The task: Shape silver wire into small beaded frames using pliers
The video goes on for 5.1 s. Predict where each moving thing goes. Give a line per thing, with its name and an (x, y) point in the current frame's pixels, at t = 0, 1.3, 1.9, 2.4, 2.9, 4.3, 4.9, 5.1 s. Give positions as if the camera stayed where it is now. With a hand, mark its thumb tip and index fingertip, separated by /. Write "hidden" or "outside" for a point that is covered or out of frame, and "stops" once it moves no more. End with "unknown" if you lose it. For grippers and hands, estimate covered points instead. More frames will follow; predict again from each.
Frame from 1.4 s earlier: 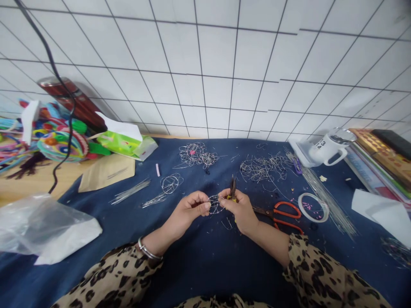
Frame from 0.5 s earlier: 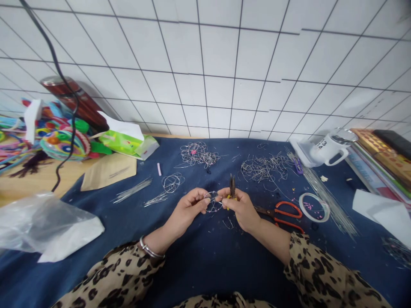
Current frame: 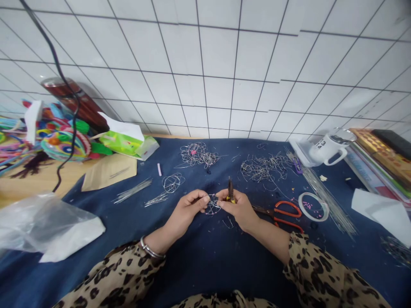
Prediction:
left hand: (208, 198)/(209, 202) (214, 215)/(216, 199) (212, 204)/(213, 197) (209, 200)/(209, 194) (205, 196)/(209, 193) (207, 198)/(210, 200) (209, 200)/(209, 201) (206, 197)/(205, 198)

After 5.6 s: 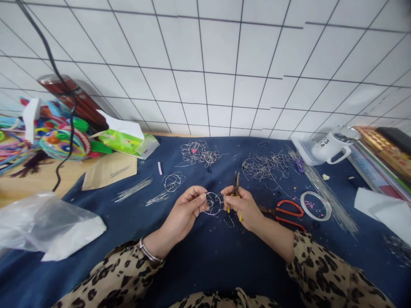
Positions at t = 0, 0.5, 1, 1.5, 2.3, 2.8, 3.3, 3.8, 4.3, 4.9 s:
silver wire beaded frame: (214, 204) (216, 202) (216, 202) (215, 206) (213, 205) (214, 206) (212, 210) (212, 209) (208, 216) (212, 214)
yellow-handled pliers: (235, 192) (235, 193) (235, 193) (234, 197) (230, 203) (230, 203) (228, 204) (227, 205) (226, 209) (229, 205)
left hand: (206, 195)/(206, 193) (207, 197)/(209, 194) (207, 195)/(209, 195) (208, 199)/(212, 193) (213, 212)/(212, 201) (206, 211)/(216, 196) (210, 205)/(213, 197) (207, 204)/(214, 199) (207, 197)/(210, 201) (207, 198)/(211, 200)
right hand: (227, 197)/(224, 193) (224, 201)/(225, 190) (224, 200)/(224, 190) (223, 203)/(222, 192) (221, 209)/(218, 197) (222, 208)/(218, 196) (222, 208)/(217, 197) (222, 209)/(215, 201) (221, 213)/(211, 204) (221, 209)/(215, 198)

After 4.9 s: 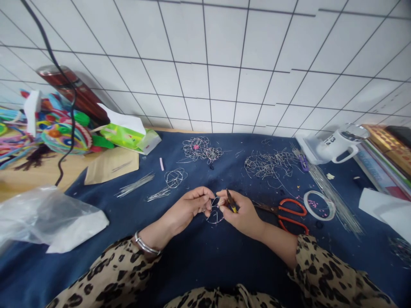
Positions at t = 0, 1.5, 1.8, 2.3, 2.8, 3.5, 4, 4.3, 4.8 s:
silver wire beaded frame: (215, 211) (216, 210) (216, 213) (220, 210) (218, 210) (216, 206) (218, 205) (222, 209) (224, 214)
yellow-handled pliers: (232, 203) (233, 200) (231, 202) (238, 192) (234, 198) (235, 200) (234, 203) (236, 207) (246, 199)
left hand: (209, 196)/(213, 197) (215, 202)/(214, 207) (216, 204)/(212, 210) (214, 203)/(219, 197) (213, 206)/(211, 205) (208, 202)/(207, 196) (210, 203)/(210, 199) (216, 209)/(215, 204) (213, 210)/(215, 204)
right hand: (224, 207)/(218, 196) (222, 204)/(220, 206) (221, 205)/(217, 207) (227, 196)/(225, 194) (224, 200)/(222, 199) (226, 210)/(225, 204) (222, 211)/(229, 199) (228, 209)/(231, 199) (245, 199)/(243, 194)

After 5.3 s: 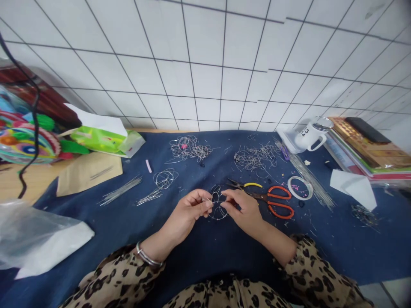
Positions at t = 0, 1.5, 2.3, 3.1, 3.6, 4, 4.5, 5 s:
silver wire beaded frame: (218, 204) (217, 202) (217, 198) (215, 202) (214, 201) (203, 190) (205, 192) (207, 192)
left hand: (212, 203)/(212, 199) (212, 203)/(211, 189) (210, 204)/(211, 204) (206, 196)/(207, 196) (207, 197)/(205, 195) (195, 188)/(192, 186) (197, 189)/(195, 188) (199, 189)/(198, 190)
right hand: (224, 204)/(222, 194) (224, 204)/(225, 201) (226, 200)/(227, 198) (224, 202)/(225, 200) (226, 200)/(225, 196) (239, 190)/(237, 192) (236, 205)/(240, 207) (227, 215)/(232, 211)

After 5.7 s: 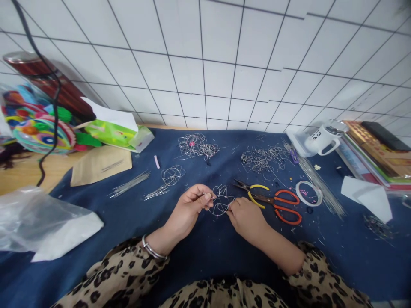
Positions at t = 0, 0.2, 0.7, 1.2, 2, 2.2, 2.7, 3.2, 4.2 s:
silver wire beaded frame: (220, 200) (217, 197) (215, 197) (217, 198) (219, 204) (220, 207) (221, 212) (218, 214) (215, 206)
left hand: (212, 195)/(213, 196) (208, 191)/(208, 192) (205, 192)/(206, 192) (209, 195)/(210, 195) (215, 199)/(214, 198) (217, 200)/(216, 200) (217, 203)/(217, 200) (218, 206)/(217, 203) (212, 196)/(212, 194)
right hand: (230, 211)/(232, 210) (230, 212)/(234, 210) (227, 212)/(231, 212) (234, 203)/(231, 199) (224, 193)/(217, 196) (224, 196)/(218, 197) (225, 195)/(217, 196) (219, 197)/(218, 197) (256, 200)/(251, 188)

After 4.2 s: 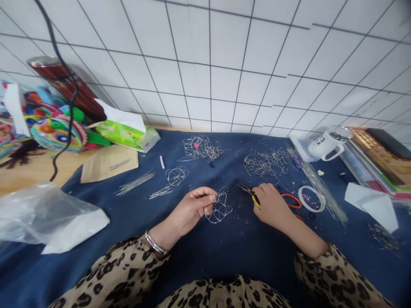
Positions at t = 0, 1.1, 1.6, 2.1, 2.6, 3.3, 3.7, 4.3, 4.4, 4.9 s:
yellow-handled pliers: (252, 195) (235, 204) (230, 202) (240, 199) (239, 202) (234, 203) (232, 204) stops
left hand: (215, 197)/(215, 196) (217, 200)/(216, 199) (219, 204)/(218, 201) (217, 199)/(216, 202) (218, 199)/(216, 201) (216, 198)/(215, 200) (216, 199)/(215, 201) (217, 202)/(216, 203) (217, 203)/(215, 204) (214, 198)/(213, 199)
right hand: (257, 203)/(253, 191) (236, 213)/(235, 202) (231, 211)/(230, 201) (241, 210)/(238, 199) (242, 212)/(238, 202) (241, 210)/(237, 202) (240, 209)/(236, 203) (240, 209)/(234, 205) (240, 209)/(234, 204) (235, 213)/(232, 205)

